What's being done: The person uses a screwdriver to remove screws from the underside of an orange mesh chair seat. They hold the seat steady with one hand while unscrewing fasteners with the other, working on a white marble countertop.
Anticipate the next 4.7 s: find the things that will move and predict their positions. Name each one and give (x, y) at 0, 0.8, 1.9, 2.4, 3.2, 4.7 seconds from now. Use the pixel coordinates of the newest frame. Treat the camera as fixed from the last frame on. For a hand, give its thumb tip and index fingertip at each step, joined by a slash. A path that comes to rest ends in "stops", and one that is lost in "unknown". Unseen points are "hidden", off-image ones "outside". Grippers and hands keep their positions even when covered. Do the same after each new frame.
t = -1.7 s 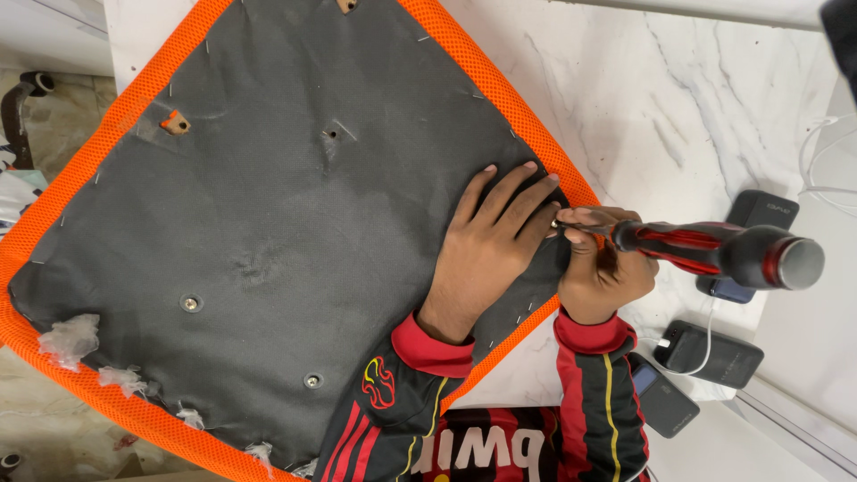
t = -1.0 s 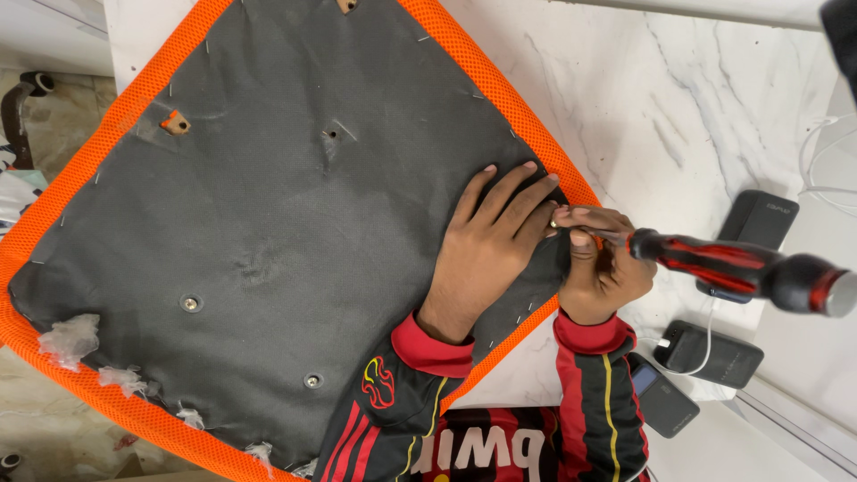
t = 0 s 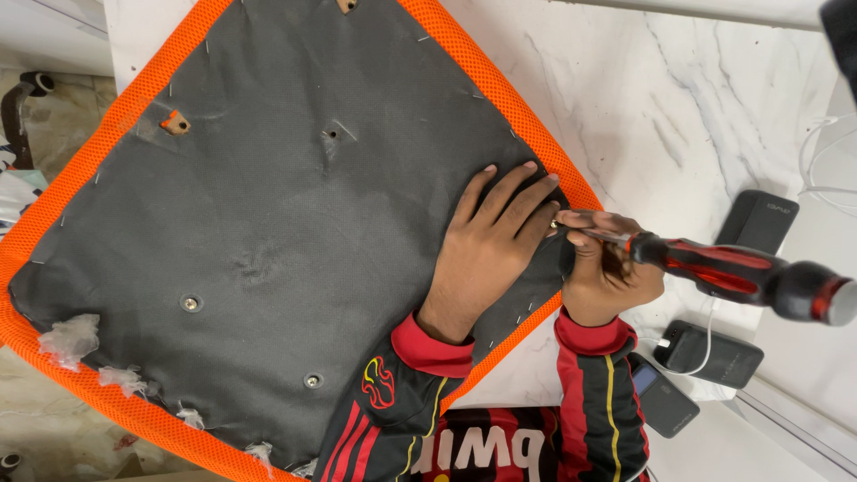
red and black screwdriver: (710, 266) (721, 248) (662, 311) (721, 252) (703, 278) (680, 302)
right hand: (580, 217)/(603, 208) (584, 222)/(601, 212) (549, 227)/(572, 219) (581, 221)/(585, 209) (575, 223)/(583, 216) (588, 224)/(584, 225)

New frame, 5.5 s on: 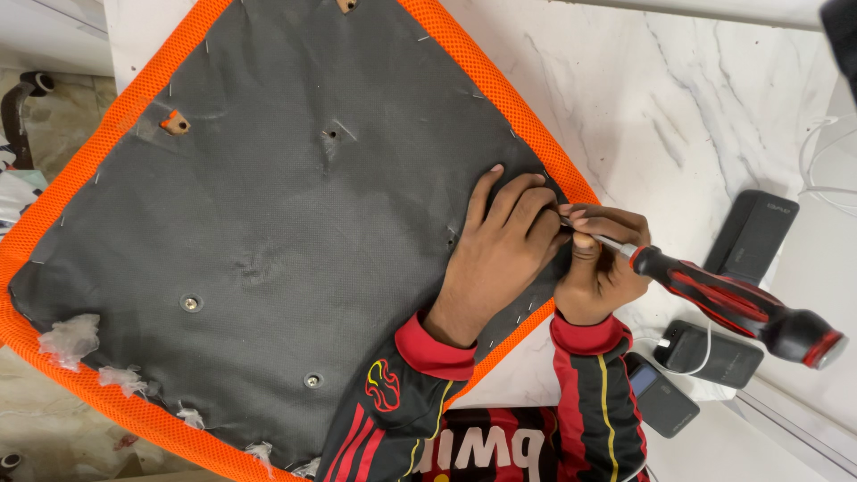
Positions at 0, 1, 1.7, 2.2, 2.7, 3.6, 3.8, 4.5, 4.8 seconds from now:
red and black screwdriver: (707, 293) (704, 275) (714, 264) (722, 269) (675, 236) (657, 249) (641, 260) (657, 257) (680, 262)
small brass screw: hidden (497, 303) (501, 248) (505, 204) (501, 196) (500, 195) (500, 195) (501, 195) (475, 193)
left hand: (563, 231)/(556, 213) (468, 252)/(509, 208) (503, 261)/(500, 268) (505, 203)/(495, 198) (503, 199)/(509, 178) (503, 199)/(504, 180) (504, 199)/(505, 180) (505, 199)/(507, 180) (478, 195)/(485, 180)
right hand: (577, 225)/(582, 220) (576, 219)/(578, 214) (575, 220)/(579, 216) (586, 219)/(587, 216) (559, 212)/(571, 209) (552, 220)/(567, 212) (549, 215)/(577, 217) (555, 218)/(571, 217) (572, 214)/(580, 210)

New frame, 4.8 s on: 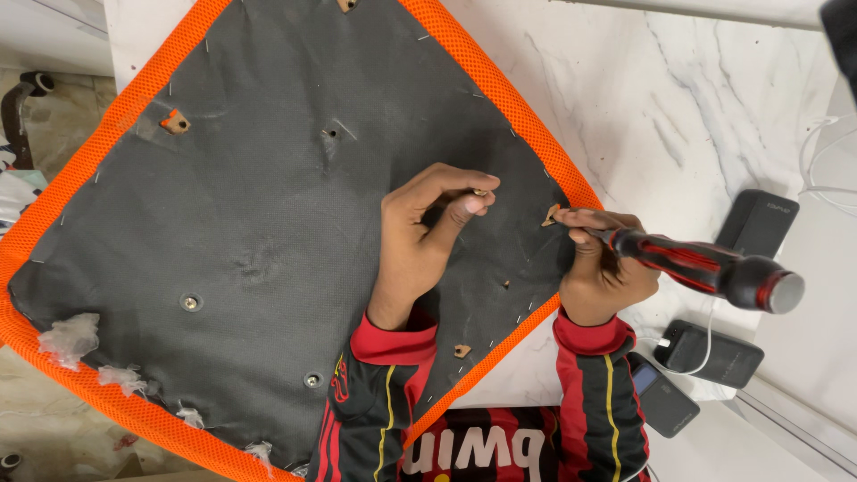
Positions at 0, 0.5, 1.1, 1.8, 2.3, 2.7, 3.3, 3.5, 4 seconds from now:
orange mesh chair seat: (301, 228) (301, 228) (301, 228) (326, 228) (344, 228) (345, 230) (386, 223) stops
red and black screwdriver: (683, 262) (692, 267) (689, 267) (617, 292) (642, 335) (662, 375) (750, 247) (761, 176) (723, 210)
small brass screw: (478, 193) (403, 175) (396, 166) (472, 209) (504, 222) (481, 263) (524, 215) (529, 189) (535, 202)
left hand: (482, 195)/(489, 180) (405, 176)/(405, 155) (397, 163)/(397, 158) (468, 205)/(478, 194) (506, 219)/(518, 201) (481, 259)/(504, 233) (522, 214)/(535, 200) (520, 185)/(530, 172) (526, 196)/(543, 186)
right hand: (575, 215)/(583, 211) (579, 222)/(584, 222) (584, 215)/(583, 218) (577, 246)/(582, 249) (556, 280)/(567, 276) (560, 314)/(560, 312) (629, 217)/(630, 216) (629, 187)/(635, 184) (597, 186)/(602, 184)

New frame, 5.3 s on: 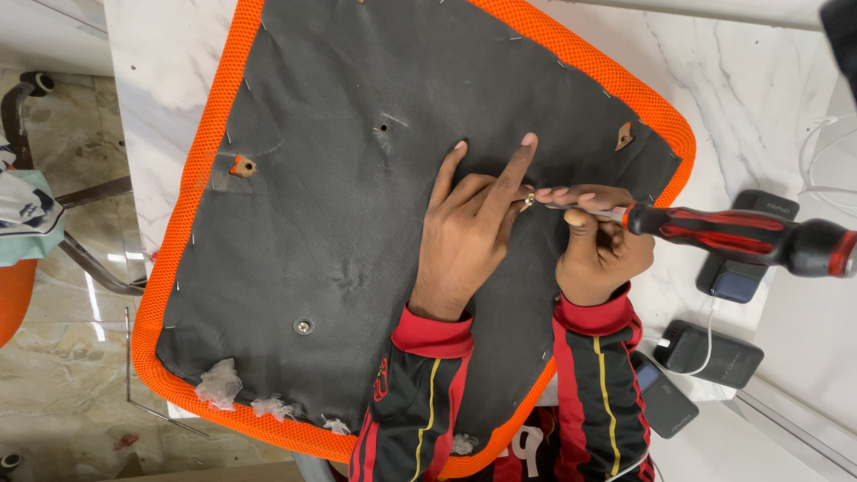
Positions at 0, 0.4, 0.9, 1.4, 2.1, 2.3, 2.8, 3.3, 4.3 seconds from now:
red and black screwdriver: (703, 230) (689, 227) (658, 232) (649, 236) (625, 261) (678, 232) (680, 225) (663, 242) (640, 240)
left hand: (524, 194)/(531, 141) (522, 192)/(530, 143) (523, 191)/(524, 141) (534, 202)/(532, 153) (527, 195)/(535, 151) (530, 196)/(538, 148) (516, 192)/(531, 149) (532, 204)/(534, 171) (522, 192)/(530, 153)
right hand: (576, 202)/(582, 195) (568, 195)/(564, 188) (548, 198)/(552, 199) (539, 203)/(552, 200) (537, 206)/(537, 195) (553, 207)/(554, 186) (544, 198)/(554, 193) (537, 205)/(556, 183) (546, 200)/(550, 189)

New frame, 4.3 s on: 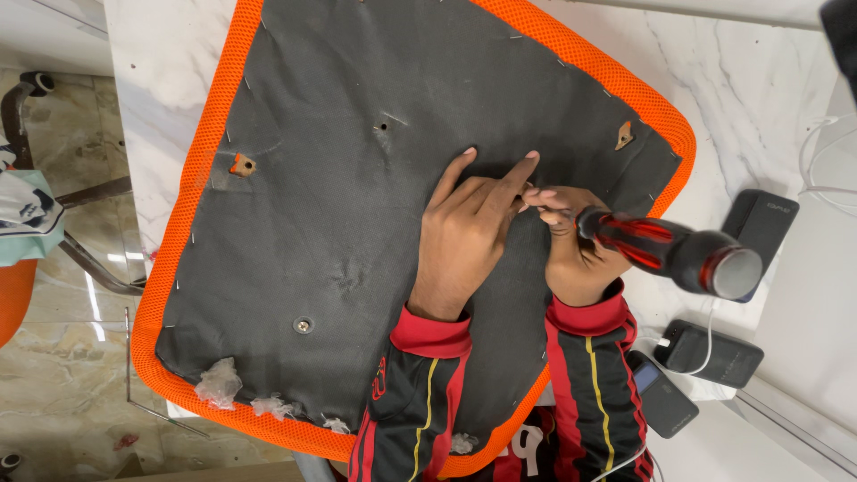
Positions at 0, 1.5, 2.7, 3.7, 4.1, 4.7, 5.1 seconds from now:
red and black screwdriver: (643, 241) (699, 178) (693, 183) (598, 143) (633, 134) (672, 227) (655, 335)
left hand: (524, 193)/(532, 153) (521, 201)/(537, 161) (531, 205)/(539, 164) (512, 194)/(517, 170) (508, 192)/(532, 184) (546, 224)/(577, 217) (571, 225)/(596, 248)
right hand: (547, 200)/(552, 189) (553, 193)/(566, 176) (549, 190)/(564, 187) (552, 199)/(548, 201) (546, 201)/(550, 197) (528, 228)/(545, 213) (545, 217)/(554, 206)

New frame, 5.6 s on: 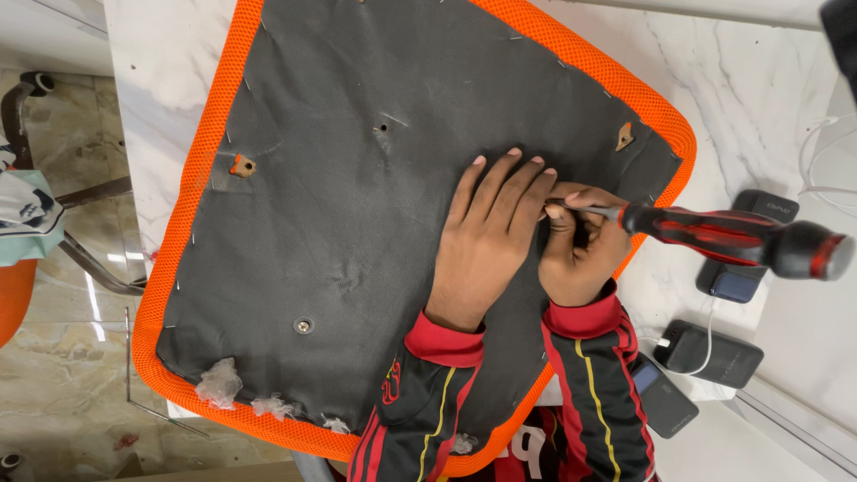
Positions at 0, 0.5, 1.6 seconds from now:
red and black screwdriver: (699, 233) (671, 258) (659, 242)
left hand: (536, 204)/(545, 167) (532, 198)/(516, 191) (528, 197)/(516, 195)
right hand: (555, 199)/(576, 198) (548, 201)/(559, 202) (544, 204)/(559, 197)

